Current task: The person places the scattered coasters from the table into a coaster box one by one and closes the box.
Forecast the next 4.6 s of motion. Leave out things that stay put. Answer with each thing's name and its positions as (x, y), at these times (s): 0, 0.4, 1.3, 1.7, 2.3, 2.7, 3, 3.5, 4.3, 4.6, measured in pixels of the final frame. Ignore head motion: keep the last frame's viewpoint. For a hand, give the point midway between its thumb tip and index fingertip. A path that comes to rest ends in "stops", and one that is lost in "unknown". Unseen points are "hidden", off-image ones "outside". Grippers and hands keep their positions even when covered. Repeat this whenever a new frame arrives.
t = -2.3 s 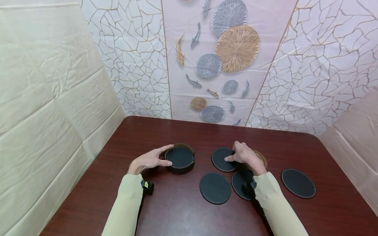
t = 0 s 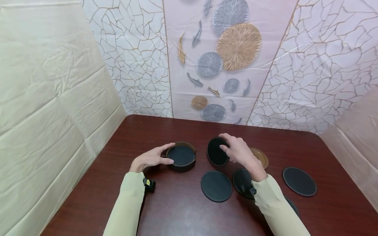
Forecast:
black round coaster: (218, 151) (214, 147) (205, 141) (200, 142) (193, 144) (189, 148) (185, 151) (181, 153) (181, 156) (181, 156)
right hand: (222, 141) (220, 138) (215, 136) (211, 138) (204, 142) (199, 145) (196, 148) (194, 156) (207, 156) (219, 157)

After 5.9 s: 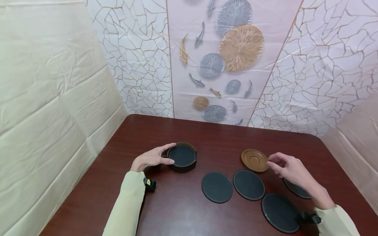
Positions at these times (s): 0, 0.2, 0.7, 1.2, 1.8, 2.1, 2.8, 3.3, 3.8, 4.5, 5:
black round coaster: (299, 188) (299, 188) (299, 188) (299, 188) (299, 188) (302, 184) (302, 185) (305, 184) (305, 182) (299, 179) (293, 177)
right hand: (270, 162) (275, 162) (292, 163) (297, 168) (303, 175) (304, 177) (307, 177) (310, 174) (310, 169) (301, 164) (295, 162)

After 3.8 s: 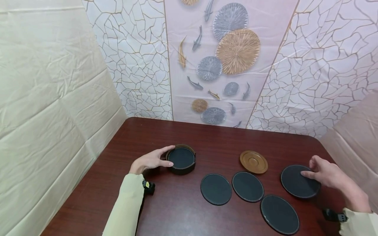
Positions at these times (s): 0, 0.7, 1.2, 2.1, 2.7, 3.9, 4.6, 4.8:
black round coaster: (301, 182) (295, 178) (290, 177) (269, 168) (251, 161) (220, 154) (203, 151) (199, 150)
right hand: (308, 170) (298, 165) (292, 163) (276, 157) (260, 152) (231, 146) (214, 143) (211, 142)

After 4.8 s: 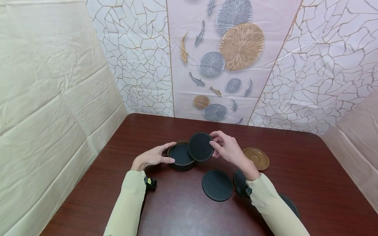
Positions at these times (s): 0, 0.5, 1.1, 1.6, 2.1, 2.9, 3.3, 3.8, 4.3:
black round coaster: (201, 147) (193, 147) (187, 150) (184, 151) stops
right hand: (213, 139) (206, 140) (199, 144) (197, 146) (195, 148) (202, 151) (213, 155) (225, 160) (231, 165)

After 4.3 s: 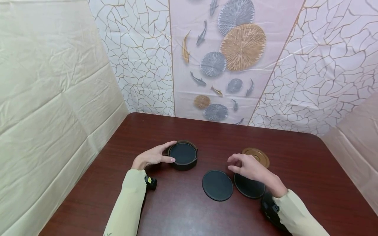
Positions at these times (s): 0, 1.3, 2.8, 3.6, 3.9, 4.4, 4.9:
black round coaster: (217, 186) (218, 186) (216, 180) (214, 178) (214, 174) (211, 166) (206, 158)
right hand: (232, 165) (224, 176) (222, 169) (219, 165) (218, 162) (215, 154) (213, 147)

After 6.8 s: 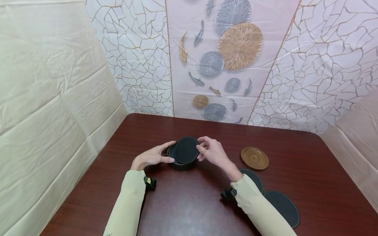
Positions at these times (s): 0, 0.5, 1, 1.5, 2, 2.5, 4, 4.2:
right hand: (200, 143) (197, 146) (197, 151) (197, 153) (202, 155) (210, 163) (245, 168) (247, 169)

